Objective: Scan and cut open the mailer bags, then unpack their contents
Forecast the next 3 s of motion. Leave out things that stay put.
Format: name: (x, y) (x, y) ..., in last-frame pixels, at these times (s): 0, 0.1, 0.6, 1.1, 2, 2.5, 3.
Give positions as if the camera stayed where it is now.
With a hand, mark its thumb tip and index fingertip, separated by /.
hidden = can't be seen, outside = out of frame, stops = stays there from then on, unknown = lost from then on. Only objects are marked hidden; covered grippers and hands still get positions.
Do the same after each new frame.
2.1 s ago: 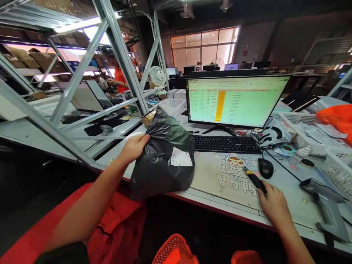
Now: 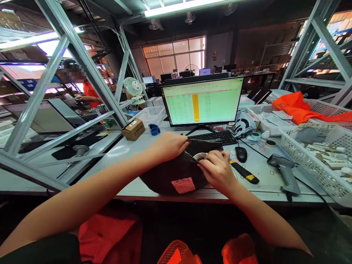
black plastic mailer bag: (177, 170) (177, 170) (178, 171) (180, 172) (184, 189) (183, 198) (195, 157)
left hand: (190, 144)/(182, 148) (187, 142)/(179, 145) (194, 146)/(190, 143) (173, 168)/(161, 164) (152, 172)/(138, 180) (173, 170)/(158, 175) (160, 184)/(158, 171)
right hand: (200, 162)/(201, 165) (203, 166)/(202, 166) (207, 159)/(202, 158) (215, 181)/(221, 187) (216, 202)/(231, 207) (186, 189)/(174, 177) (194, 154)/(204, 157)

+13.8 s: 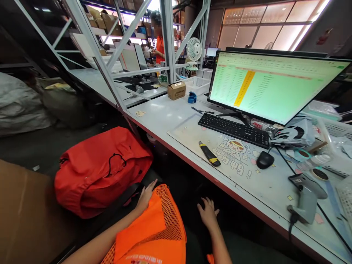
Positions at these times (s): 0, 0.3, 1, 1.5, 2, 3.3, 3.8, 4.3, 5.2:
mint green smartphone: hidden hidden (164, 173) (217, 220) hidden (196, 242) hidden hidden hidden
left hand: (156, 184)/(154, 180) (153, 193)/(155, 187) (149, 182)/(155, 178) (190, 222)/(197, 219) (179, 228)/(181, 230) (180, 184)/(177, 190) (177, 234)/(177, 228) (165, 211)/(165, 212) (165, 237)/(164, 234)
right hand: (200, 204)/(201, 199) (200, 205)/(200, 199) (192, 197)/(181, 194) (208, 214)/(213, 210) unknown

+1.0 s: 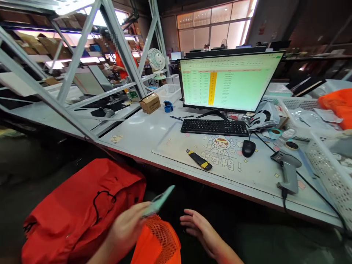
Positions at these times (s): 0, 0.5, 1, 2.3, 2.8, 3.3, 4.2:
mint green smartphone: (159, 201) (226, 223) hidden (213, 255) hidden hidden hidden
left hand: (144, 219)/(150, 211) (201, 238)/(207, 231) (192, 249)/(195, 250) (180, 201)/(179, 207) (193, 257)/(191, 250) (172, 239)/(173, 240) outside
right hand: (195, 213)/(184, 213) (216, 222)/(220, 214) unknown

